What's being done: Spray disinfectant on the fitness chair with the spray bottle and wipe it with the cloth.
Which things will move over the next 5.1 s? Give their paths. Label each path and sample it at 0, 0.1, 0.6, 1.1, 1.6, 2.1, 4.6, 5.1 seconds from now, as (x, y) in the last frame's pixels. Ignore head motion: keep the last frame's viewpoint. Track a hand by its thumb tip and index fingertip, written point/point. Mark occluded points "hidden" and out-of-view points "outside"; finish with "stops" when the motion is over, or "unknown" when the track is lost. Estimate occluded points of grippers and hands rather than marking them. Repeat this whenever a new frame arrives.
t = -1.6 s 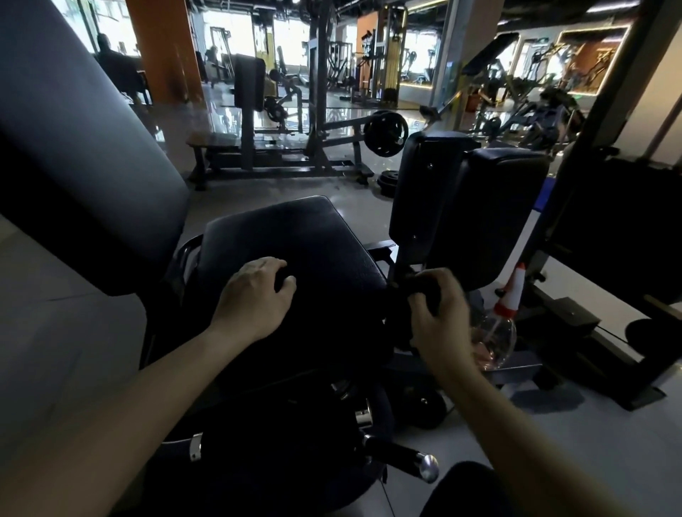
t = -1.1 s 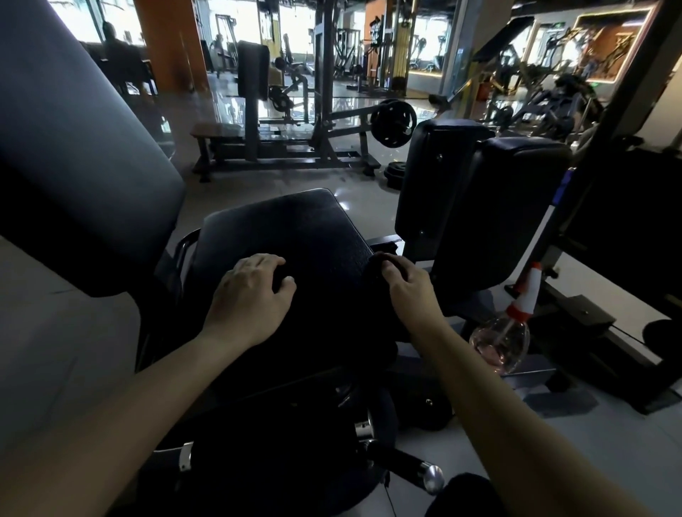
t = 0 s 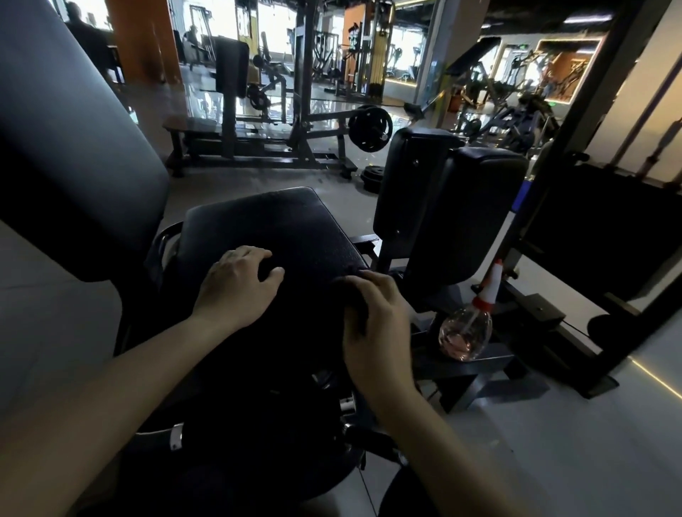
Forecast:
dark cloth: (347, 296) (317, 301) (346, 309) (199, 328) (174, 316) (329, 283) (351, 236) (329, 211)
left hand: (281, 267)/(269, 252) (281, 267)/(268, 252) (260, 266)/(262, 263) (170, 294)/(199, 293) (163, 297)/(179, 295) (233, 278)/(242, 285) (325, 241)/(306, 233) (325, 245)/(306, 232)
right hand: (351, 308)/(343, 279) (309, 334)/(307, 296) (355, 314)/(342, 303) (210, 359)/(185, 323) (172, 352)/(177, 313) (335, 313)/(331, 278) (340, 249)/(346, 245) (321, 210)/(330, 219)

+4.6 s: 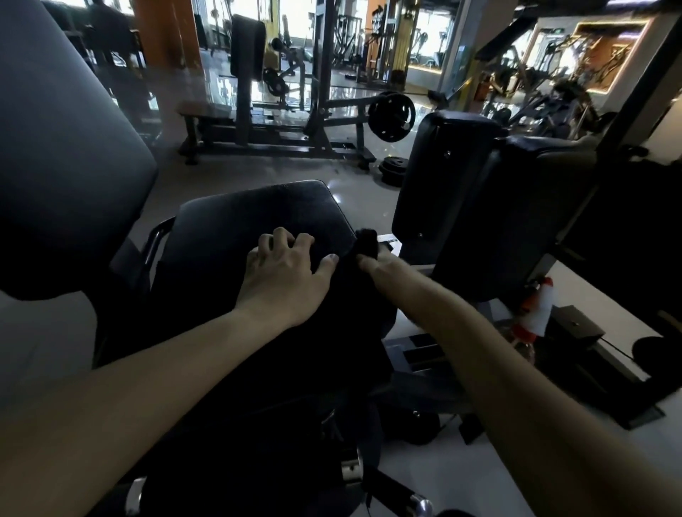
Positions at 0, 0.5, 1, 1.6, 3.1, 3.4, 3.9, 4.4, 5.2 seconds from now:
dark cloth: (365, 245) (341, 211) (381, 279) (340, 213) (352, 218) (329, 192) (335, 207) (356, 247) (326, 188)
left hand: (333, 251)/(312, 238) (333, 255)/(312, 237) (307, 217)/(284, 205) (305, 219)/(282, 208) (305, 225)/(280, 209) stops
right hand: (351, 261)/(358, 254) (332, 210)/(342, 220) (371, 287)/(382, 290) (331, 197)/(333, 226) (348, 217)/(342, 220) (326, 188)/(323, 201) (327, 202)/(332, 213) (349, 249)/(350, 253) (322, 186)/(324, 198)

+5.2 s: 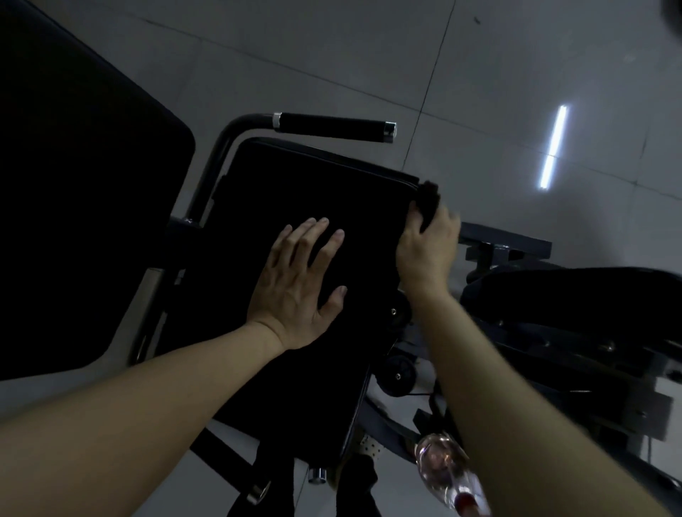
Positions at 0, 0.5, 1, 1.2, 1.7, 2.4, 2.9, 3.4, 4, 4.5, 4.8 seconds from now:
dark cloth: (426, 200) (319, 143) (392, 173) (326, 147) (354, 157) (287, 137) (305, 139) (393, 165) (315, 141) (264, 132) (363, 154)
right hand: (418, 203)/(419, 206) (322, 145)/(323, 163) (392, 169)/(397, 176) (328, 146)/(332, 164) (348, 157)/(344, 157) (284, 144)/(287, 148) (304, 142)/(308, 160) (393, 164)/(402, 192) (312, 144)/(314, 156) (269, 136)/(276, 148) (360, 154)/(357, 158)

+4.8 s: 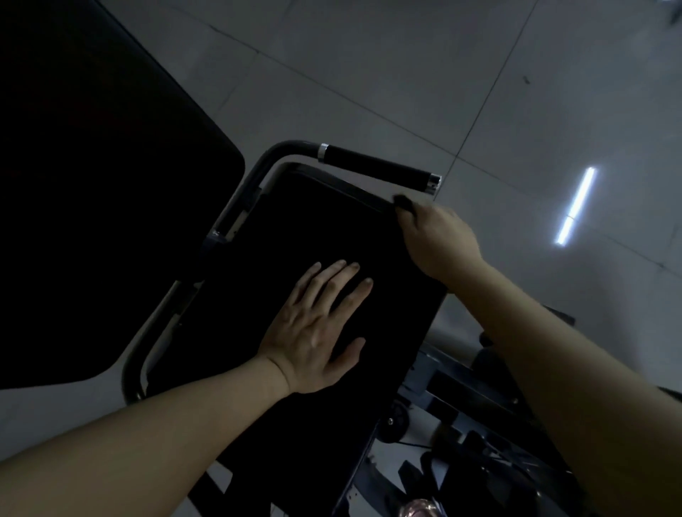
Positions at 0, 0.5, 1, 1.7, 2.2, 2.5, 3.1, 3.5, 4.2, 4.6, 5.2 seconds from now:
dark cloth: (404, 204) (434, 235) (363, 229) (302, 157) (258, 188) (287, 151) (273, 170) (234, 240) (206, 278) (225, 251) (193, 294)
left hand: (360, 335)/(365, 278) (366, 322)/(365, 283) (259, 231)/(252, 217) (298, 184)/(278, 146) (266, 182)/(258, 199) (292, 159)/(282, 169) (280, 179)/(269, 175) (240, 245)/(234, 258) (215, 280)/(214, 291) (227, 254)/(233, 262) (191, 300)/(208, 294)
right hand: (402, 204)/(396, 205) (409, 244)/(408, 242) (340, 234)/(350, 220) (364, 248)/(379, 218) (362, 246)/(378, 218) (362, 246)/(379, 219) (363, 247)/(383, 216) (360, 246)/(381, 214) (362, 246)/(381, 220) (361, 246)/(381, 221) (281, 323)/(310, 279)

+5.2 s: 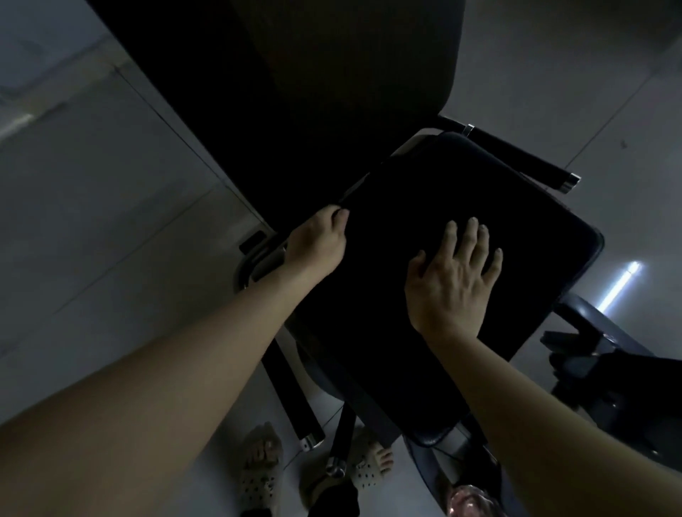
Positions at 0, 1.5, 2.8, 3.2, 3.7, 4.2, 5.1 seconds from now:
dark cloth: (337, 208) (284, 248) (346, 205) (305, 234) (358, 189) (277, 286) (365, 187)
left hand: (340, 210)/(343, 215) (292, 255)/(307, 270) (352, 213)/(349, 197) (317, 237)/(304, 255) (363, 187)/(354, 207) (296, 298)/(297, 294) (367, 187)/(360, 187)

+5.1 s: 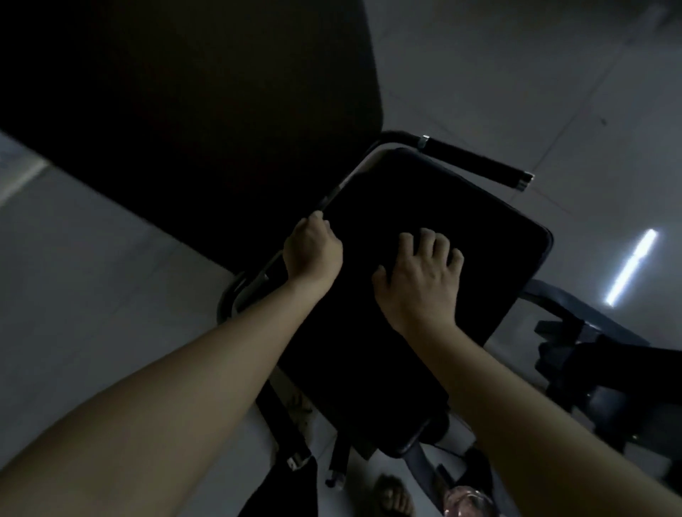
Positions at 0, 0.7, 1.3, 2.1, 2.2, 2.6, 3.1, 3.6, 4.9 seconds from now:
dark cloth: (323, 216) (399, 144) (458, 169) (389, 154) (315, 4) hidden (121, 66) (260, 196) (314, 132)
left hand: (322, 217)/(319, 216) (402, 146)/(398, 143) (449, 164)/(453, 172) unknown
right hand: (383, 263)/(405, 238) (436, 228)/(457, 209) (435, 228)/(454, 207) (502, 170)/(393, 205) (506, 30)/(340, 92) unknown

